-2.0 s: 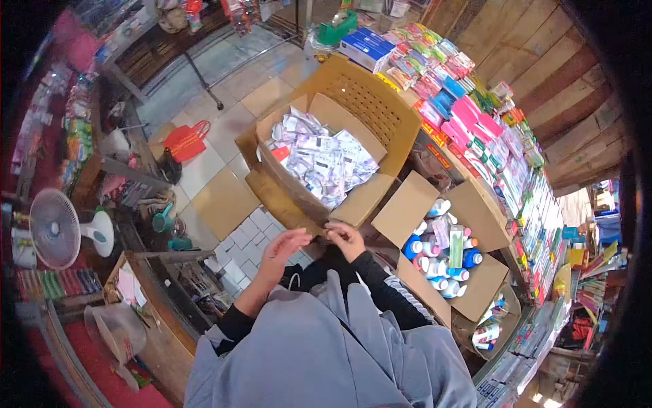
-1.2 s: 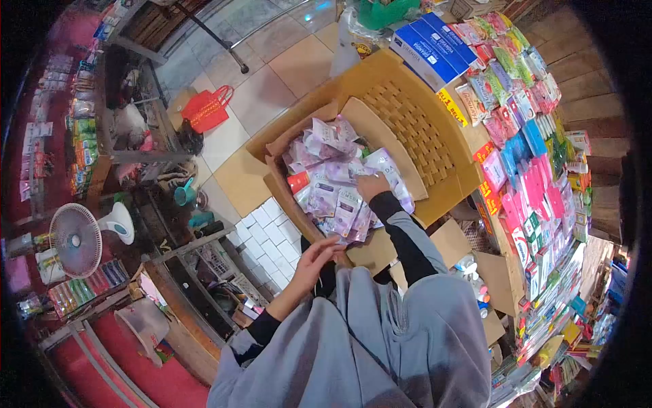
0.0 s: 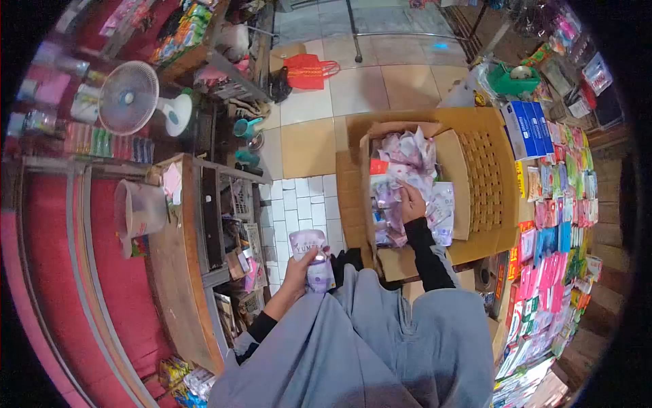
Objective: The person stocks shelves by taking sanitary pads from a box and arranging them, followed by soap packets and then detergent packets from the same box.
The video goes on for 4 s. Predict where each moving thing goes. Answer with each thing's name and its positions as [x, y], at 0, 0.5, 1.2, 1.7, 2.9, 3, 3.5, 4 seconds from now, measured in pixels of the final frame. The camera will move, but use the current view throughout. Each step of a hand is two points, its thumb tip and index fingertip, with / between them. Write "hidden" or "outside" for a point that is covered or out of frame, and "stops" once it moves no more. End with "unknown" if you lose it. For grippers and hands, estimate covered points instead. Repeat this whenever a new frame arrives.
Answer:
white and purple Yumeda pouch: [314, 260] [248, 326] [198, 371] [198, 383] outside outside outside [191, 395]
white and purple Yumeda pouch: [398, 196] [226, 324] [192, 362] [189, 373] [212, 382] [212, 382] [208, 386] [199, 404]
left hand: [314, 249]/[320, 247] [212, 325]/[227, 315] [196, 369]/[193, 364] [193, 378]/[193, 376] outside outside outside [192, 404]/[185, 398]
right hand: [401, 193]/[398, 184] [248, 341]/[230, 341] [184, 358]/[185, 358] [180, 368]/[184, 369] [208, 380]/[209, 380] [209, 380]/[210, 380] [206, 385]/[201, 380] [187, 392]/[185, 390]

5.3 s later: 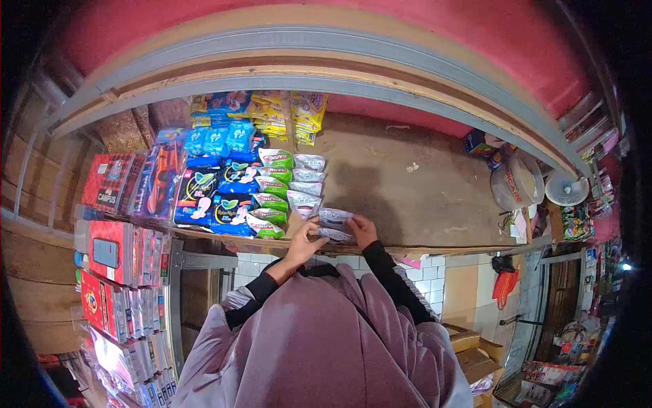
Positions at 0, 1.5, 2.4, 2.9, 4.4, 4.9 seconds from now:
white and purple Yumeda pouch: hidden hidden hidden [473, 407] [485, 364] [427, 323]
white and purple Yumeda pouch: hidden hidden hidden hidden [495, 396] [457, 311]
left hand: [326, 240]/[318, 230] [478, 359]/[479, 359] [498, 380]/[497, 381] [485, 398]/[479, 397] [490, 363]/[485, 361] [434, 319]/[431, 312]
right hand: [348, 221]/[346, 221] [466, 383]/[467, 377] [468, 401]/[468, 404] outside [492, 399]/[489, 400] [456, 316]/[457, 311]

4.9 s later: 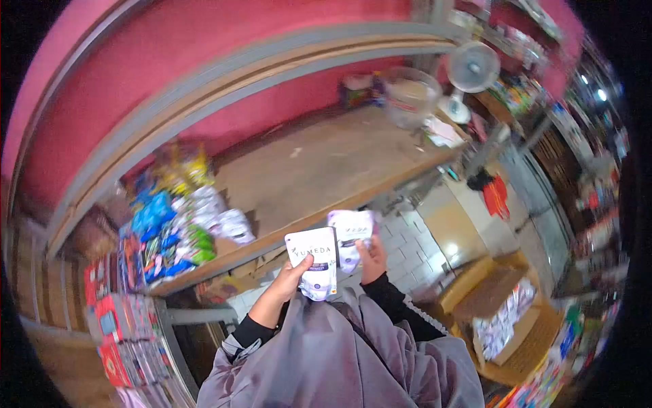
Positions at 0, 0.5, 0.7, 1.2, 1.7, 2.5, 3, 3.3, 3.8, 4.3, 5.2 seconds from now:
white and purple Yumeda pouch: [314, 263] [243, 273] [209, 275] [175, 280] [165, 276] [172, 255] [197, 248] [217, 184] [224, 195] stops
white and purple Yumeda pouch: [350, 238] [257, 253] [236, 227] [227, 201] [225, 211] stops
left hand: [310, 255]/[318, 252] [236, 269]/[247, 266] [202, 275]/[207, 271] [167, 281]/[172, 276] [157, 274]/[164, 271] [162, 253]/[172, 249] [194, 249]/[207, 249] [176, 245]/[189, 237] [169, 266]/[179, 257] [177, 261]/[185, 252] [163, 262]/[174, 254]
right hand: [357, 244]/[358, 239] [254, 250]/[252, 246] [237, 210]/[237, 209] [231, 193]/[231, 191] [229, 208]/[229, 206] [223, 200]/[220, 189] [198, 234]/[198, 231] [225, 168]/[227, 166] [228, 188]/[230, 188] [230, 194]/[231, 195] [241, 179]/[242, 178]

